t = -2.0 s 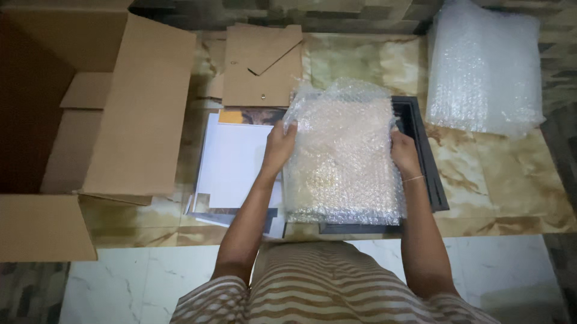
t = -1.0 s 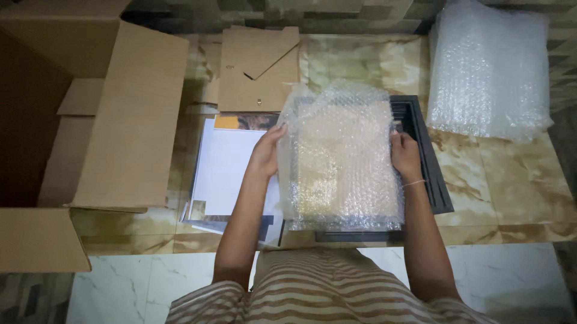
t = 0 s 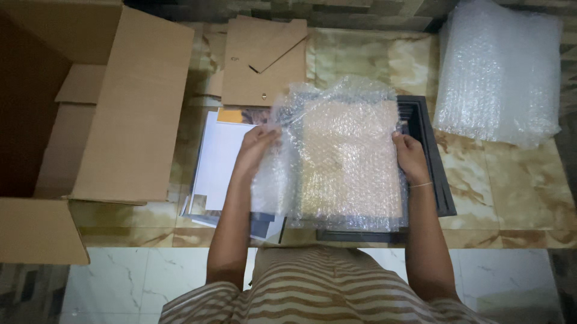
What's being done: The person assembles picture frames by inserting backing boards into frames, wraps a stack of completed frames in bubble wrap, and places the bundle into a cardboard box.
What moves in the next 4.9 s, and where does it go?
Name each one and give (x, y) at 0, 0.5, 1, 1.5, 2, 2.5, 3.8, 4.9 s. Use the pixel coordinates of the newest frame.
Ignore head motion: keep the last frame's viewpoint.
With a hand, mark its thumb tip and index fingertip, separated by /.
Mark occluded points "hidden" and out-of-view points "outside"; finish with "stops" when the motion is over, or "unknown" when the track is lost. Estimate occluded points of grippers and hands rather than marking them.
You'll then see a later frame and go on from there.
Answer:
left hand: (274, 131)/(275, 129) (258, 136)/(258, 132) (254, 134)/(255, 132) (263, 139)/(263, 136) (244, 138)/(243, 134) (299, 151)/(297, 135) (270, 95)/(267, 95) (302, 146)/(291, 133)

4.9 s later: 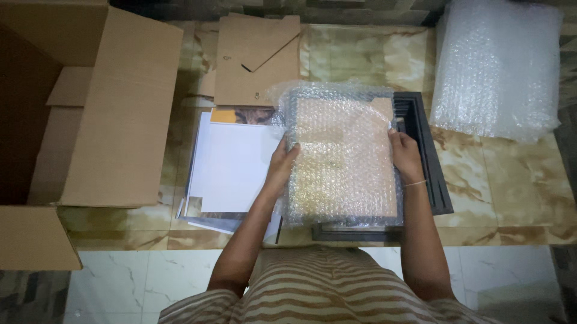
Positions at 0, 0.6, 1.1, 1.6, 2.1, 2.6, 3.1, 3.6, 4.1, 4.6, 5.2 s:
bubble-wrapped picture frame bundle: (343, 157) (334, 149) (301, 155) (269, 168) (281, 166) (231, 159) (127, 150) (32, 109) (16, 83) (2, 74) outside
left hand: (296, 145)/(285, 132) (276, 137)/(271, 120) (236, 149)/(245, 142) (210, 154)/(221, 150) (214, 159)/(225, 155) (153, 162)/(166, 153) (27, 147)/(57, 141) outside outside/(10, 79) outside outside
right hand: (392, 129)/(387, 137) (393, 119)/(385, 125) (351, 128)/(347, 134) (318, 136)/(313, 141) (339, 132)/(335, 134) (295, 151)/(299, 119) (196, 141)/(204, 113) (60, 101)/(82, 68) outside/(23, 46) (30, 53)/(60, 53) outside

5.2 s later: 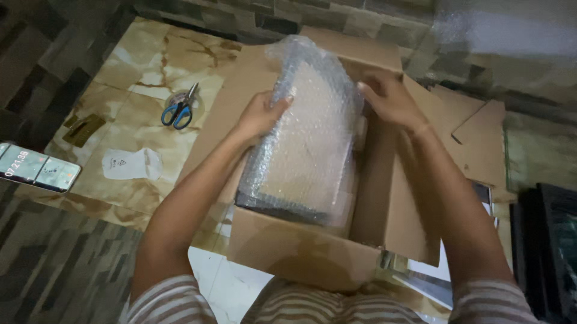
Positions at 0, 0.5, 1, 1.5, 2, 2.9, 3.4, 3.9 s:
bubble-wrapped picture frame bundle: (305, 135) (314, 147) (311, 154) (312, 160) stops
left hand: (290, 99)/(289, 103) (301, 106)/(302, 116) (293, 122)/(290, 126) (287, 130)/(283, 129) (285, 151)/(285, 147) (284, 198)/(278, 191) (311, 124)/(314, 115) (313, 134)/(313, 131)
right hand: (359, 84)/(365, 76) (330, 77)/(333, 83) (322, 88)/(324, 94) (313, 101)/(320, 106) (316, 113)/(322, 112) (336, 112)/(338, 112) (339, 132)/(333, 125) (325, 114)/(328, 109)

